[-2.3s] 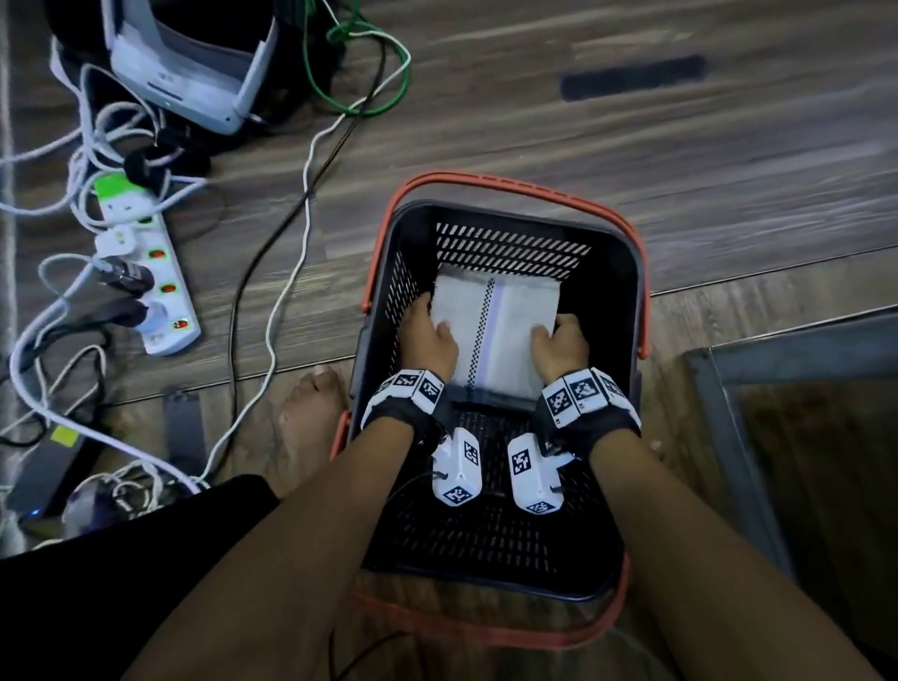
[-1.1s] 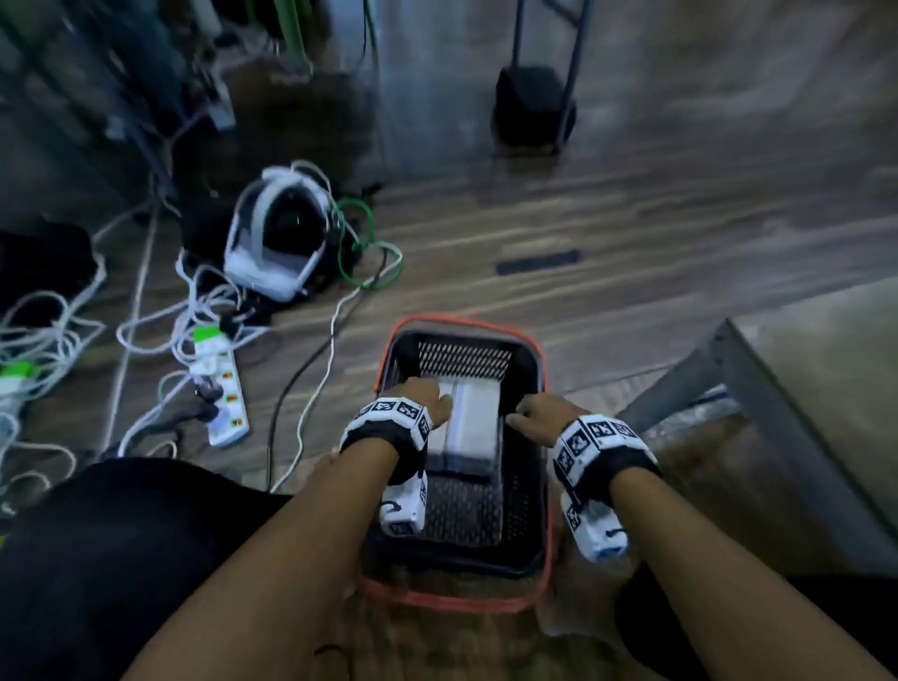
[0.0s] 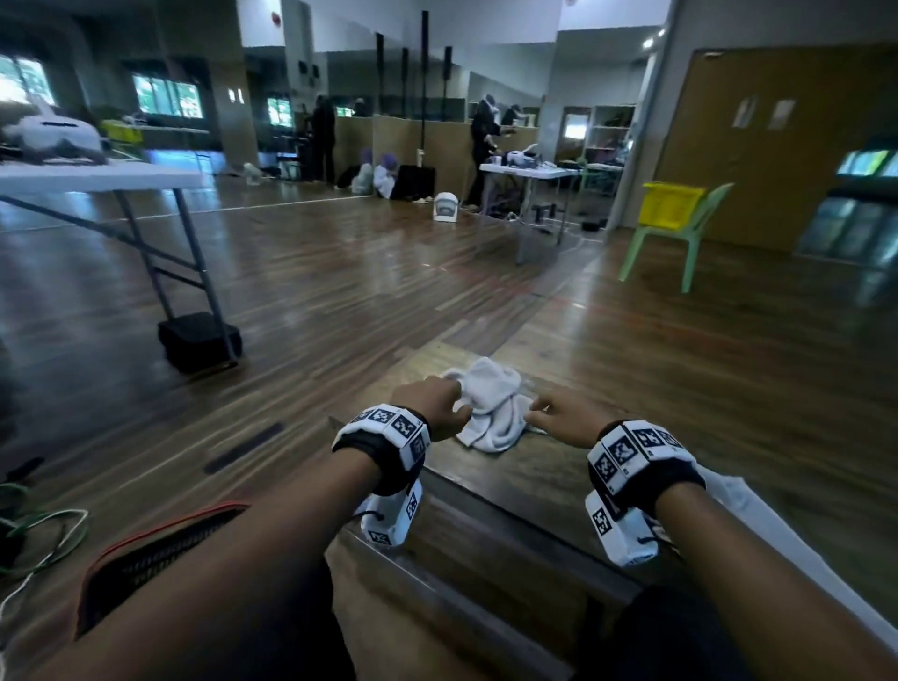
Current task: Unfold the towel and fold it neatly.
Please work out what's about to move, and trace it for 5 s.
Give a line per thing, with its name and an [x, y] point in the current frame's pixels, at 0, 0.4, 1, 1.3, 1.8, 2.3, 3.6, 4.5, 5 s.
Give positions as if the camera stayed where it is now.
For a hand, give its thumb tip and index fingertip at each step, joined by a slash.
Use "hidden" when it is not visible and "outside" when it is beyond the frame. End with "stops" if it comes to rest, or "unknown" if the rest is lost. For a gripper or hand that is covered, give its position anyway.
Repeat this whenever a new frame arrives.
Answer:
white towel with checkered stripe: [491, 403] [491, 403] [491, 403] [491, 403] [496, 420] [509, 420] [515, 429] [512, 437] [524, 450]
left hand: [470, 404]/[455, 396] [489, 451]/[474, 447] [477, 460]/[477, 445] [474, 452]/[470, 446] [452, 463]/[460, 449] [488, 448]/[495, 448] [525, 494]/[523, 449] [502, 465]/[497, 476] [494, 469]/[479, 477]
right hand: [525, 414]/[531, 419] [539, 465]/[544, 473] [488, 469]/[486, 445] [491, 463]/[493, 438] [524, 487]/[524, 475] [516, 479]/[525, 439] [538, 459]/[542, 467] [549, 449]/[548, 447] [582, 444]/[581, 451]

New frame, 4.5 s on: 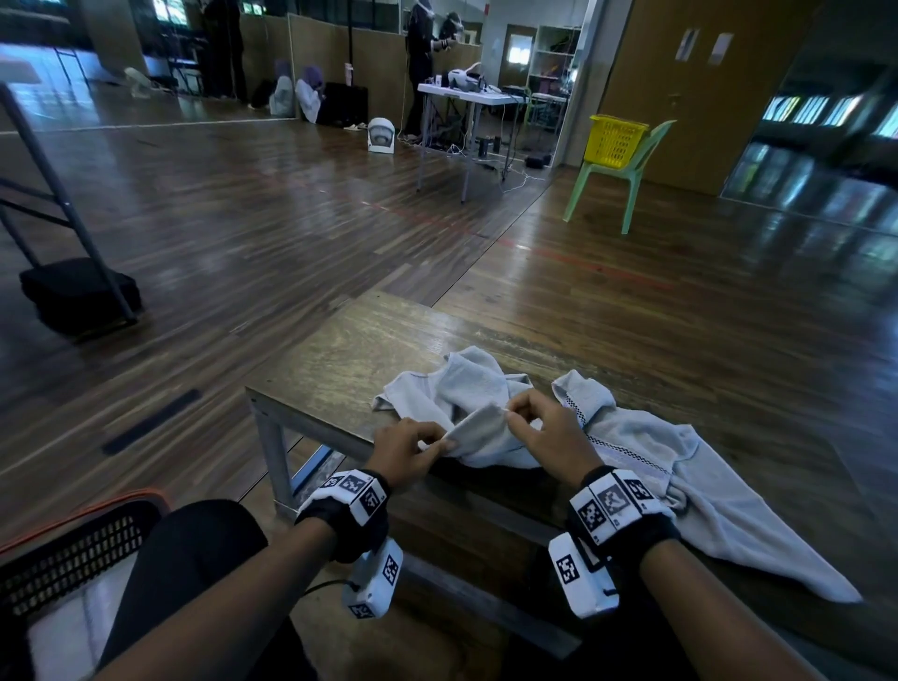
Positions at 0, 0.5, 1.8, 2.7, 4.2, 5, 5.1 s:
white towel with checkered stripe: [464, 406] [479, 422] [591, 163] [580, 119] [484, 464] [484, 472] [485, 472]
left hand: [453, 440]/[447, 448] [444, 444]/[428, 452] outside outside [403, 387]/[402, 387] [392, 403]/[392, 397] [393, 403]/[391, 398]
right hand: [507, 418]/[506, 417] [547, 416]/[545, 422] outside outside [563, 403]/[560, 407] [551, 416]/[544, 423] [548, 419]/[543, 424]

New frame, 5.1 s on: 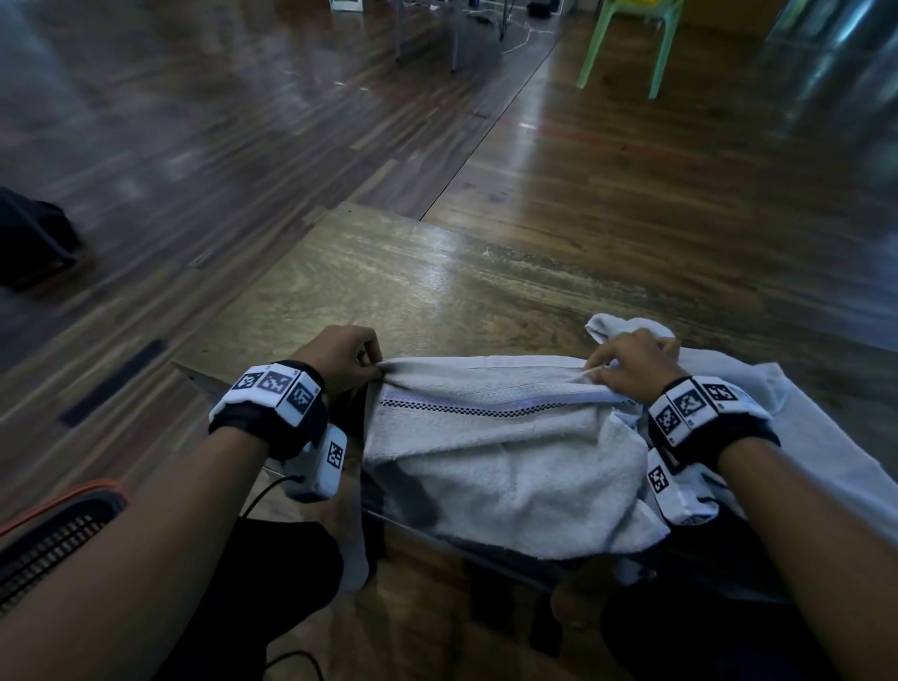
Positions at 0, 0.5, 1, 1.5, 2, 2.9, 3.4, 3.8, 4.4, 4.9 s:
white towel with checkered stripe: [508, 452] [507, 449] [509, 451] [502, 442] [605, 586] [641, 399] [549, 474] [535, 434] [529, 434] [523, 321]
left hand: [378, 370]/[374, 362] [381, 357]/[373, 357] [382, 365]/[375, 359] [358, 334]/[348, 332] [326, 386]/[335, 347] [349, 305]/[361, 287] [382, 422]/[385, 418] [405, 363]/[402, 360] [415, 369]/[412, 361] [368, 267]/[370, 257]
right hand: [589, 371]/[582, 378] [596, 338]/[592, 346] [590, 363]/[592, 376] [655, 344]/[663, 341] [879, 450]/[877, 458] outside [700, 465]/[692, 460] [661, 385]/[655, 384] [640, 394]/[629, 395] [681, 310]/[682, 299]

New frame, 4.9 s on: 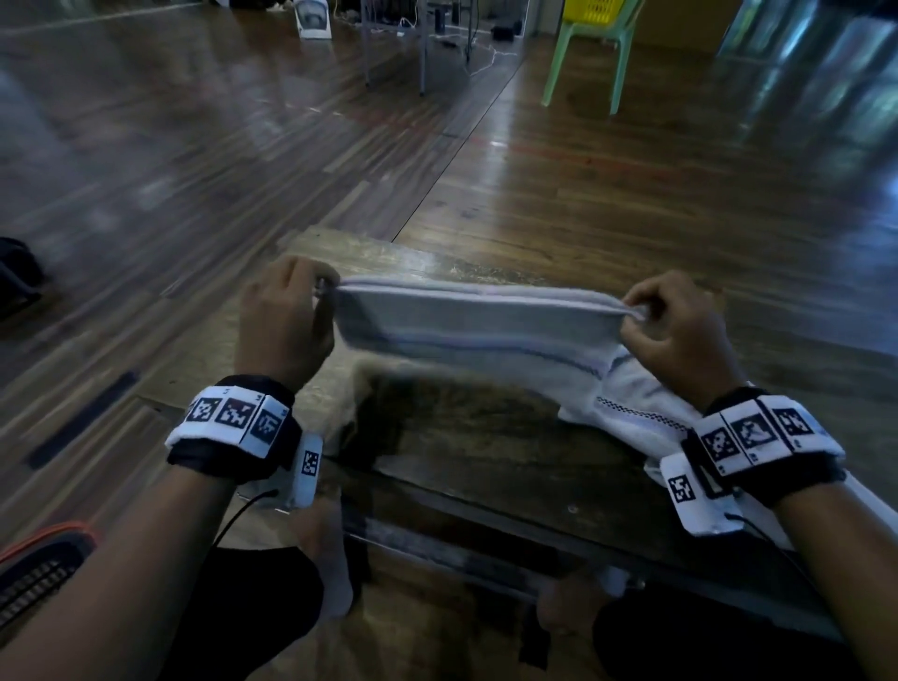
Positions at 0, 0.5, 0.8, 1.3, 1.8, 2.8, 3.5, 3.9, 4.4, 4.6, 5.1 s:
white towel with checkered stripe: [477, 337] [459, 402] [461, 402] [459, 403] [421, 401] [394, 387] [425, 397] [433, 401] [441, 412] [476, 454] [501, 478]
left hand: [327, 293]/[330, 282] [316, 418]/[319, 399] [325, 428]/[336, 423] [321, 435]/[327, 436] [330, 423]/[310, 439] [333, 372]/[325, 350] [460, 465]/[458, 455] [449, 409]/[453, 387] [433, 398]/[434, 377] [464, 424]/[449, 421] [464, 433]/[439, 436]
right hand: [628, 318]/[628, 308] [590, 450]/[586, 443] [587, 454]/[575, 443] [591, 443]/[577, 446] [420, 358]/[414, 356] [427, 303]/[419, 296] [484, 357]/[482, 354] [492, 351]/[486, 360] [512, 477]/[506, 465] [561, 449]/[551, 448] [555, 442]/[536, 443]

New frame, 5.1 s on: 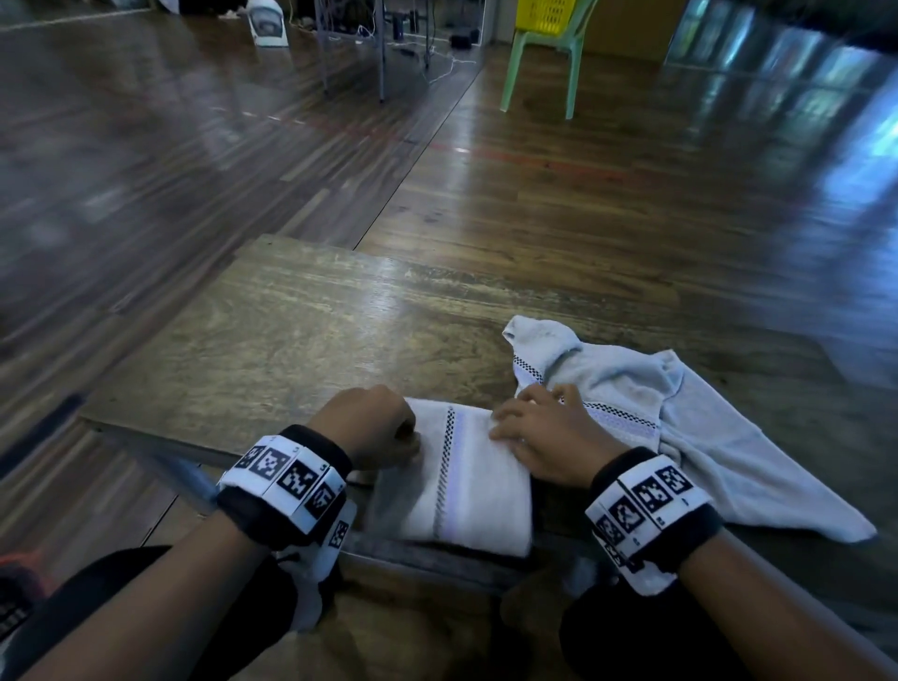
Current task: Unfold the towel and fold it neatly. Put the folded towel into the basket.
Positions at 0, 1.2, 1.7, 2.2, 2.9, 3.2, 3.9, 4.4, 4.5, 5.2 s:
white towel with checkered stripe: [452, 475] [464, 476] [467, 472] [467, 472] [461, 472] [465, 470] [447, 571] [356, 675] [253, 677] outside
left hand: [414, 432]/[390, 438] [401, 406]/[401, 410] [462, 450]/[446, 419] [450, 434]/[438, 394] [402, 450]/[385, 459] [410, 444]/[391, 463] [384, 529]/[386, 515] [171, 595]/[181, 549] outside/[33, 531] unknown
right hand: [503, 436]/[487, 438] [506, 405]/[505, 406] [485, 446]/[489, 421] [485, 445]/[494, 400] [514, 439]/[518, 450] [506, 439]/[524, 469] [517, 548]/[508, 531] [539, 546]/[504, 504] [478, 516]/[434, 452] outside

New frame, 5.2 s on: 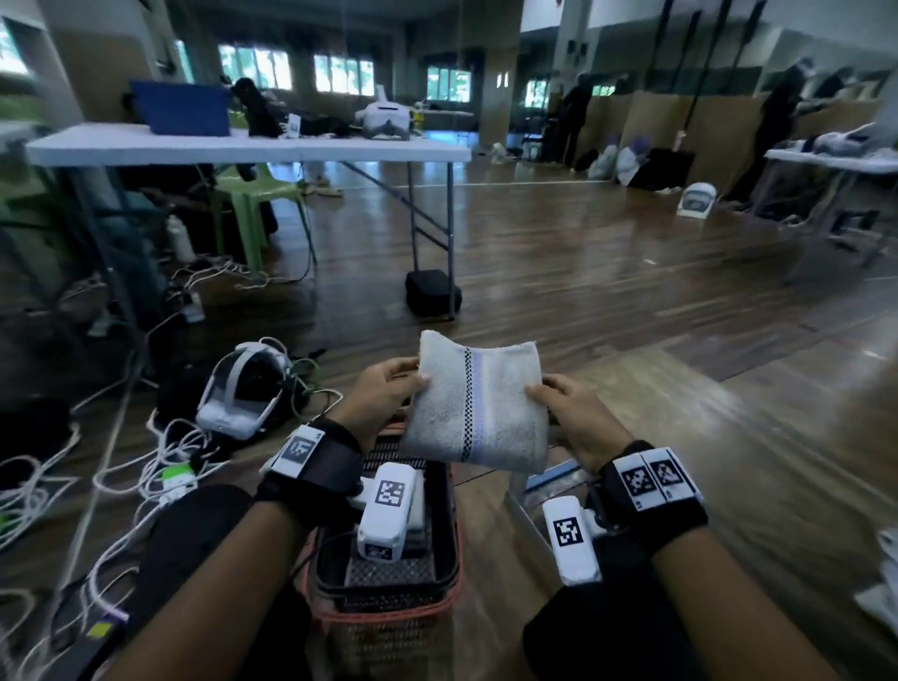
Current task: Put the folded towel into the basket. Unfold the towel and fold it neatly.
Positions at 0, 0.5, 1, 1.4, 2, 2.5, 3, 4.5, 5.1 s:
white towel with checkered stripe: [477, 403] [389, 515] [389, 490] [390, 498] [392, 501] [392, 501] [392, 501] hidden hidden
white towel with checkered stripe: [881, 583] [881, 583] [881, 583] [881, 583] [881, 583] [881, 583] [881, 583] [881, 583] outside
left hand: [430, 378]/[431, 365] [353, 507]/[361, 503] [360, 488]/[362, 485] [362, 496]/[351, 492] [377, 498]/[371, 482] [378, 503]/[372, 486] [408, 411]/[399, 417] outside outside
right hand: [527, 383]/[521, 381] [418, 501]/[418, 502] [411, 474]/[411, 477] [411, 484]/[419, 481] [398, 498]/[411, 481] [397, 502]/[409, 484] [447, 431]/[455, 441] outside outside

